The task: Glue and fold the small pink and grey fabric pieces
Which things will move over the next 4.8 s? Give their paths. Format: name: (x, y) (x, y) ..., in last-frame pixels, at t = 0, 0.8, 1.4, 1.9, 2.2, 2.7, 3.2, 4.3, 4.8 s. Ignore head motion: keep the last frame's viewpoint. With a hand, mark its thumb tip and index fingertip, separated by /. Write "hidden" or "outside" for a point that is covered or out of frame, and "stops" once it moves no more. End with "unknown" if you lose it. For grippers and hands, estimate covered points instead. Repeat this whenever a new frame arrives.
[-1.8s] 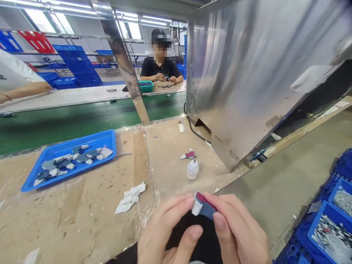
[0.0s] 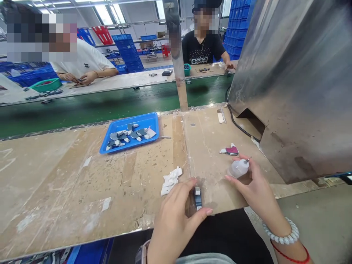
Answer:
small pink and grey piece: (198, 198) (197, 201) (197, 188) (198, 187) (198, 189) (199, 192) (199, 192) (205, 200) (204, 197)
clear plastic glue bottle: (239, 168) (242, 170) (237, 171) (246, 170) (243, 180) (236, 187) (232, 189) (251, 193) (248, 195)
left hand: (207, 209)/(199, 183) (201, 201)/(202, 193) (194, 192)/(197, 182) (192, 196)/(197, 191) (191, 199)/(200, 196) (193, 201)/(200, 200) (193, 201)/(200, 201) (202, 207)/(205, 207) (200, 200)/(201, 206)
right hand: (227, 173)/(236, 159) (232, 176)/(236, 169) (239, 171)/(236, 166) (247, 170)/(243, 166) (242, 182)/(241, 180) (230, 194)/(234, 189) (229, 198)/(231, 191) (243, 188)/(243, 189) (231, 192)/(239, 191)

